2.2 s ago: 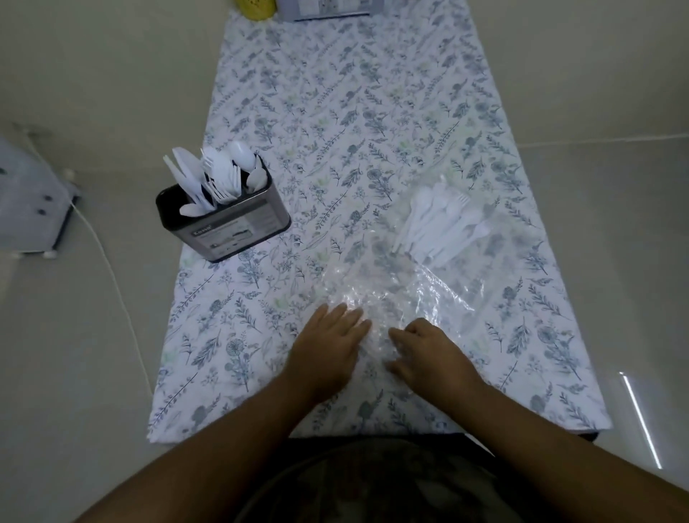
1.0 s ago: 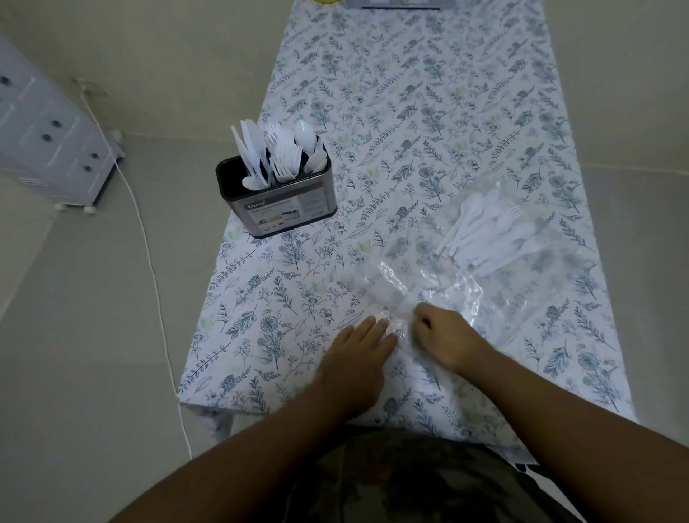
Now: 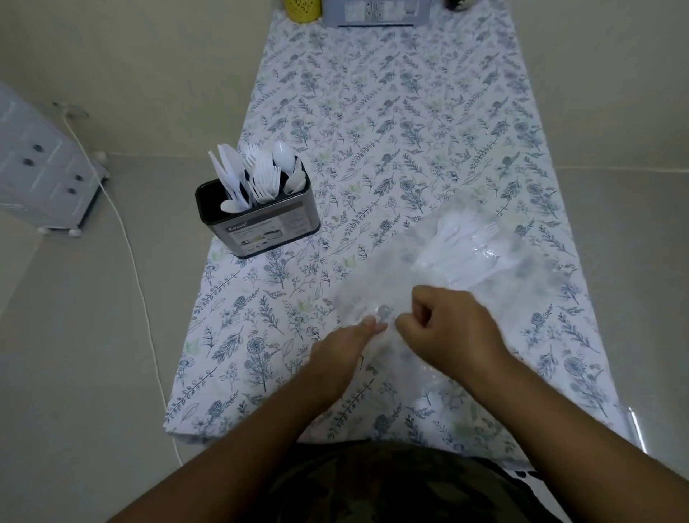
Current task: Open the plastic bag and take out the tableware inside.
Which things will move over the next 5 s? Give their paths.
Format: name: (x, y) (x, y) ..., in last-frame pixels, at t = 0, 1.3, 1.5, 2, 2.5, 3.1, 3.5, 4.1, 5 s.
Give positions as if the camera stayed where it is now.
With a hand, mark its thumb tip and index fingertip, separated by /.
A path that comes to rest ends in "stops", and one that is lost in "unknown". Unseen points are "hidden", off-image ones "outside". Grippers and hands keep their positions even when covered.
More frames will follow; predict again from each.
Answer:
clear plastic bag: (441, 291) (398, 320) (409, 318) (416, 341) (411, 337) (420, 342) (425, 345) (427, 341) (443, 340)
left hand: (378, 320)/(392, 325) (346, 315)/(346, 311) (349, 322)/(352, 311) (361, 333)/(366, 323) (334, 351)/(331, 335) (342, 338)/(343, 341) (335, 329)/(347, 325) (341, 323)/(339, 303) (350, 348)/(349, 321)
right hand: (406, 314)/(432, 326) (448, 301)/(442, 292) (457, 283)/(450, 276) (457, 295)/(452, 274) (431, 321)/(430, 313) (440, 299)/(429, 295) (438, 313)/(435, 302) (444, 310)/(435, 307) (417, 328)/(414, 297)

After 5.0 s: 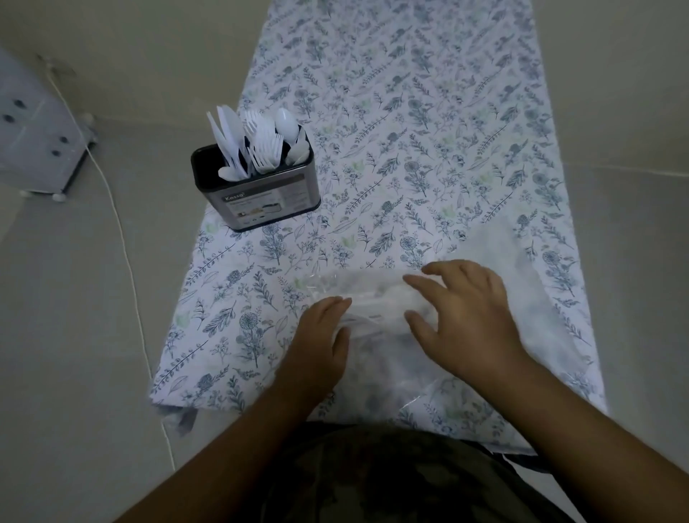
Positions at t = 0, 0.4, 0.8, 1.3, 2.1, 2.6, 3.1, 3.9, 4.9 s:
clear plastic bag: (441, 324) (441, 325) (444, 320) (437, 309) (436, 310) (432, 310) (427, 303) (451, 289) (433, 313)
bunch of white plastic cutlery with forks: hidden hidden hidden hidden hidden (378, 307) (357, 314) (264, 298) (287, 281)
left hand: (346, 327)/(346, 301) (327, 327)/(340, 305) (329, 328)/(317, 302) (326, 317)/(345, 302) (375, 341)/(361, 293) (367, 316)/(361, 312) (357, 318)/(343, 309) (268, 318)/(254, 317) (347, 298)/(359, 304)
right hand: (416, 311)/(415, 279) (418, 298)/(411, 292) (414, 287)/(402, 281) (352, 338)/(371, 337) (386, 318)/(383, 324) (390, 303)/(386, 310) (383, 296)/(379, 296) (396, 285)/(391, 278) (429, 300)/(424, 261)

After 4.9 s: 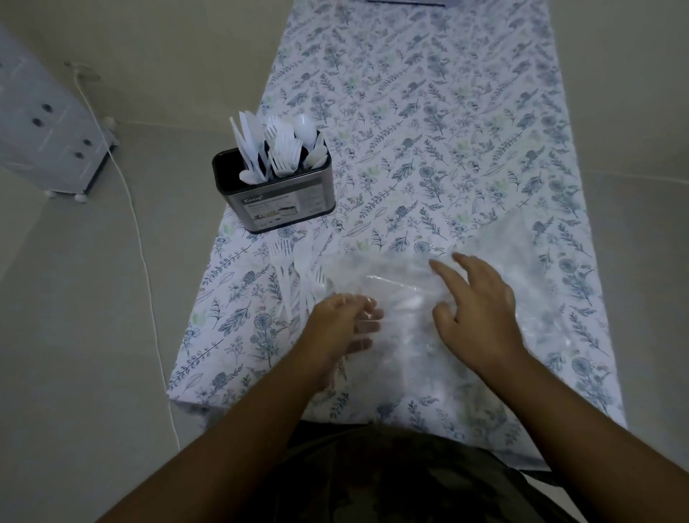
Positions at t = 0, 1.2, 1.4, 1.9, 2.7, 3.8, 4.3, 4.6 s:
clear plastic bag: (447, 318) (491, 313) (469, 310) (457, 295) (453, 289) (429, 282) (445, 257) (444, 285)
bunch of white plastic cutlery with spoons: hidden hidden hidden hidden (387, 309) (372, 324) (291, 311) (315, 283)
left hand: (361, 301)/(373, 307) (376, 307)/(375, 296) (375, 306)/(374, 298) (397, 279)/(395, 276) (403, 327)/(378, 296) (364, 337)/(351, 343) (288, 343)/(293, 345) (312, 301)/(301, 314)
right hand: (443, 305)/(438, 266) (457, 269)/(445, 270) (477, 282)/(460, 280) (386, 339)/(397, 339) (427, 318)/(442, 333) (430, 309)/(435, 321) (407, 330)/(403, 298) (413, 351)/(409, 351)

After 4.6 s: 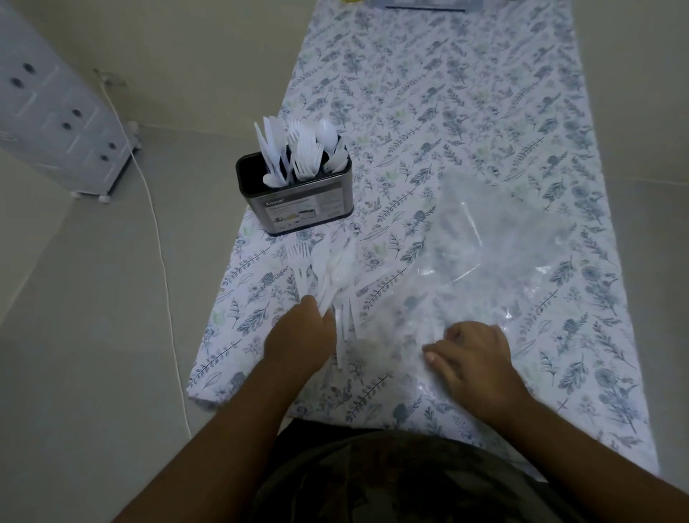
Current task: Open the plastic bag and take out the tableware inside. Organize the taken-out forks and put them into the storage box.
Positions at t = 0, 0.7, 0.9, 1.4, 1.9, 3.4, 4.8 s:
clear plastic bag: (463, 291) (467, 297) (467, 304) stops
bunch of white plastic cutlery with spoons: (334, 286) (387, 284) (404, 289) (433, 331) (434, 346) (445, 325) (445, 325)
bunch of white plastic knives: hidden hidden hidden (399, 298) (389, 305) (447, 312) (428, 329)
left hand: (330, 304)/(319, 316) (361, 317)/(352, 331) (377, 323)/(365, 335) (393, 339)/(385, 326) (391, 318)/(381, 328) (407, 297)/(391, 310) (325, 309)/(328, 300)
right hand: (431, 356)/(426, 356) (410, 373)/(420, 298) (419, 381)/(416, 289) (436, 329)/(443, 307) (422, 342)/(413, 323) (445, 312)/(424, 316) (418, 328)/(408, 322)

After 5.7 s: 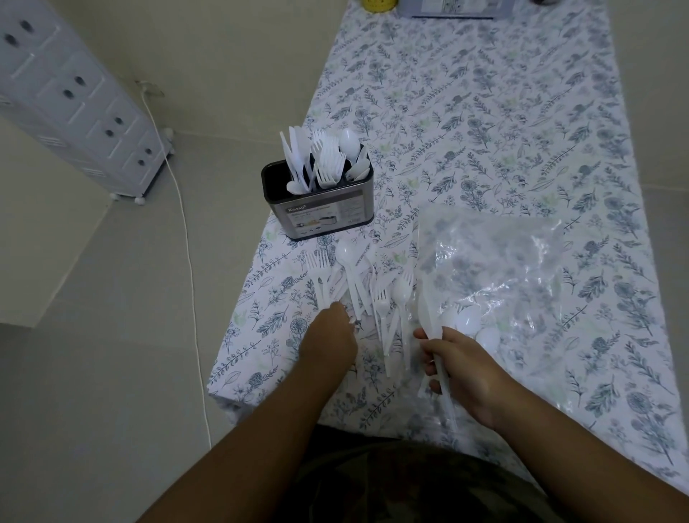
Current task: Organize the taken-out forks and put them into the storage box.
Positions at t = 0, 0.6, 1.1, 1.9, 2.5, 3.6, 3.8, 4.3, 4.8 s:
bunch of white plastic knives: (436, 340) (423, 335) (422, 289) (433, 315) (430, 325) (427, 327) (428, 327) (428, 325) (403, 320)
left hand: (349, 320)/(345, 318) (408, 354)/(406, 361) (373, 307)/(415, 313) (362, 288)/(353, 285) (356, 293)/(334, 280) (362, 297)/(352, 290) (366, 300)/(352, 294) (359, 301)/(345, 305) (406, 331)/(396, 349)
right hand: (422, 344)/(411, 338) (410, 326)/(402, 335) (405, 307)/(398, 298) (413, 344)/(407, 319) (421, 327)/(406, 327) (420, 331)/(405, 330) (421, 331)/(406, 329) (420, 329)/(409, 321) (406, 324)/(389, 315)

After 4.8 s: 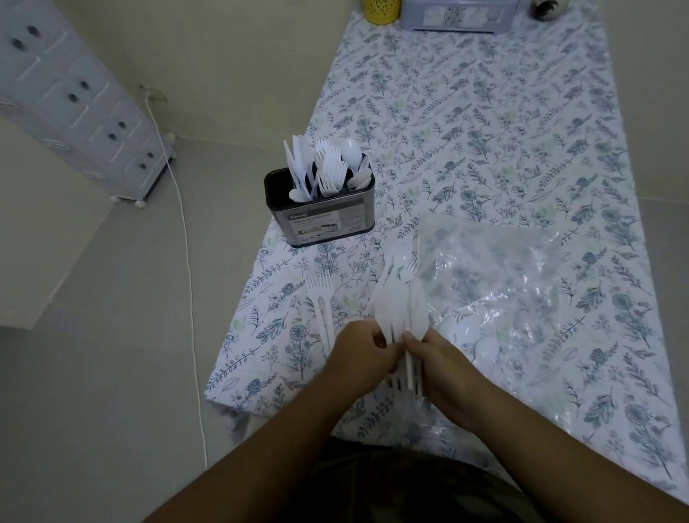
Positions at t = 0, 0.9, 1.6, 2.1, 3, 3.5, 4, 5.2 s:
bunch of white plastic knives: (403, 329) (503, 351) (516, 356) (471, 329) (423, 307) (428, 300) (439, 287) (255, 119)
left hand: (406, 339)/(395, 357) (393, 332)/(393, 294) (439, 363)/(442, 320) (404, 312)/(402, 314) (429, 305)/(442, 323) (433, 298)/(432, 312) (437, 291)/(437, 295) (256, 136)/(255, 138)
right hand: (405, 333)/(389, 323) (492, 348)/(477, 352) (501, 347)/(492, 341) (450, 323)/(446, 311) (423, 311)/(418, 278) (428, 309)/(413, 301) (438, 297)/(435, 292) (262, 137)/(259, 135)

